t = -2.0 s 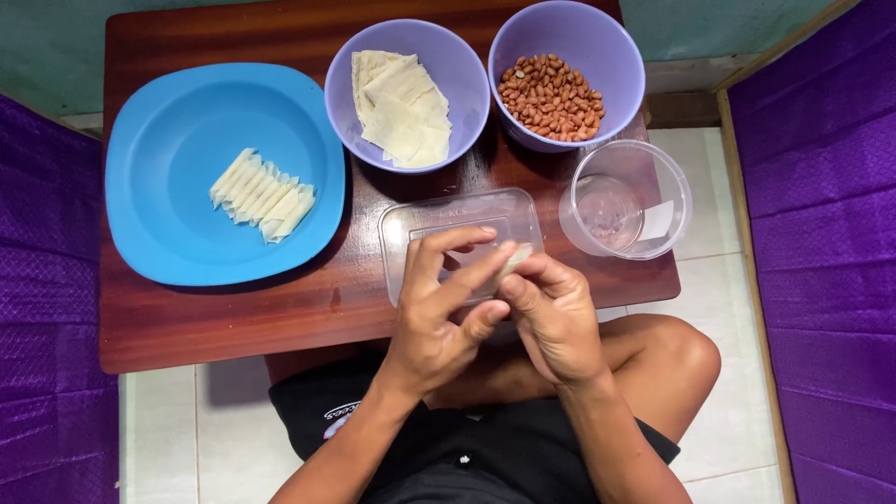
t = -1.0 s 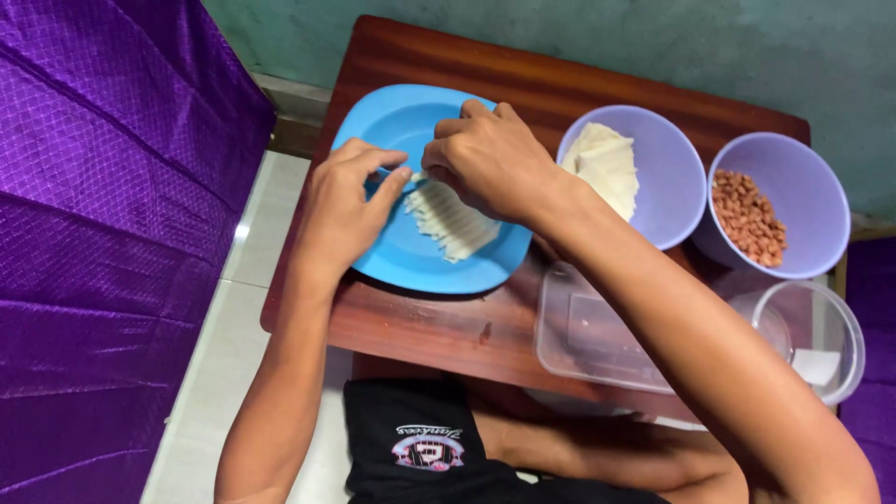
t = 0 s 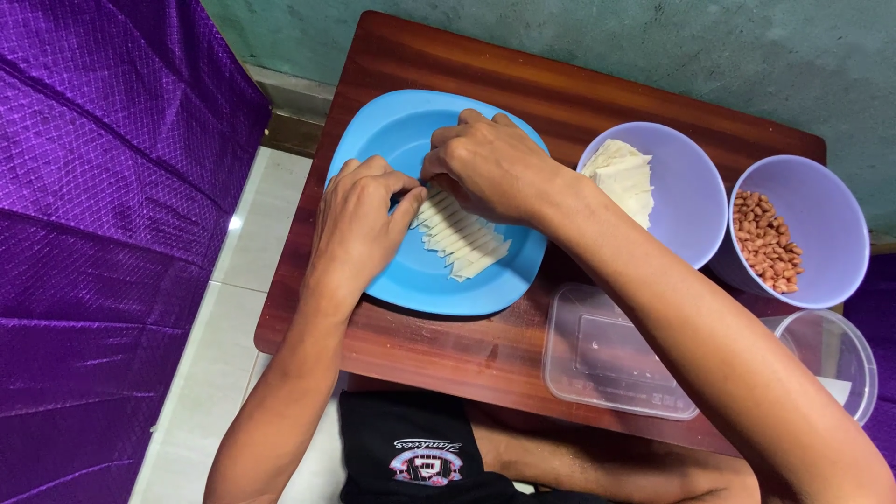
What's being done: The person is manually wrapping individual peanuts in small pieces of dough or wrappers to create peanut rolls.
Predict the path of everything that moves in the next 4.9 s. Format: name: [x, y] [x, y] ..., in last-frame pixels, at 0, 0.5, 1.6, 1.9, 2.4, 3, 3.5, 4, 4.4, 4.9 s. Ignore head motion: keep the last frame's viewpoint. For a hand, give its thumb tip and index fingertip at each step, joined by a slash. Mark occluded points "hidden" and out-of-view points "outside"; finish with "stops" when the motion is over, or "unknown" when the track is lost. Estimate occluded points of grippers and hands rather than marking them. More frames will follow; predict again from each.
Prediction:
small rolled peanut wrapper: [428, 188] [429, 186] [432, 188] [465, 197] stops
thin square dough wrapper: hidden hidden hidden hidden hidden [671, 265] [632, 251] [615, 251] [685, 224] [666, 243]
left hand: [417, 194]/[414, 194] [416, 190]/[414, 188] [413, 188]/[413, 193] [458, 199]/[457, 187] [671, 185]/[669, 179] [676, 209]/[693, 186] [658, 179]/[682, 166] [653, 186]/[672, 171] [679, 215]/[680, 170] [679, 230]/[677, 225]
right hand: [447, 175]/[448, 182] [453, 170]/[446, 175] [454, 172]/[453, 176] [624, 176]/[607, 155] [628, 216]/[638, 209] [705, 212]/[710, 192] [661, 242]/[660, 248] [638, 250]/[645, 249] [699, 234]/[716, 190] [683, 236]/[697, 197]

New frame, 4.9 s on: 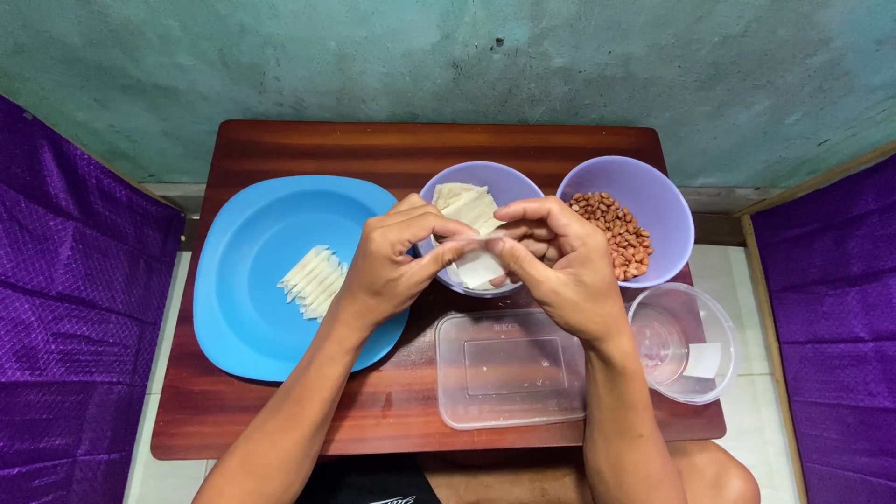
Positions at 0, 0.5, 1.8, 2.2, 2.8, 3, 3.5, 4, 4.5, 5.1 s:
thin square dough wrapper: [475, 258] [480, 245] [472, 238] [460, 246] [469, 240] [470, 220] [477, 240] [471, 253] [467, 250] [462, 251]
left hand: [475, 245]/[475, 241] [471, 239]/[462, 247] [471, 241]/[473, 237] [470, 245]/[466, 241] [453, 227]/[468, 229] [451, 227]/[465, 220] [461, 232]/[456, 190] [481, 273]/[473, 202] [464, 240]/[472, 249] [471, 245]/[472, 243]
right hand: [498, 245]/[499, 210] [498, 242]/[497, 233] [486, 229]/[480, 233] [476, 233]/[472, 230] [488, 236]/[480, 227] [498, 235]/[483, 230] [482, 243]/[503, 185] [485, 240]/[487, 235] [484, 248]/[469, 231] [484, 238]/[473, 236]

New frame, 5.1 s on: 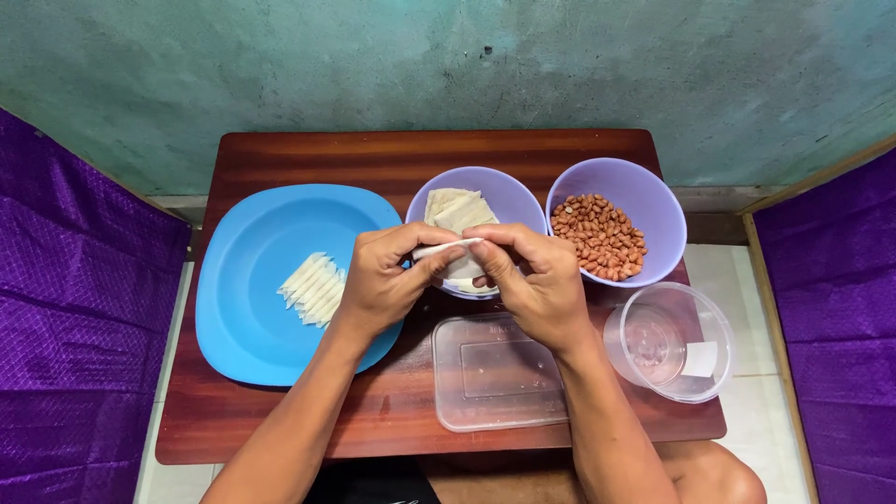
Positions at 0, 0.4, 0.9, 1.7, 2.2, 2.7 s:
thin square dough wrapper: [454, 256] [460, 255] [473, 247] [471, 250] [501, 295] [544, 348]
left hand: [462, 251]/[464, 248] [445, 238]/[458, 241] [454, 249]/[444, 185] [447, 251]/[451, 245] [492, 276]/[488, 287] [504, 337]/[510, 328]
right hand: [475, 244]/[464, 241] [479, 241]/[473, 232] [498, 229]/[491, 220] [497, 234]/[493, 228] [499, 297]/[497, 268] [566, 342]/[562, 334]

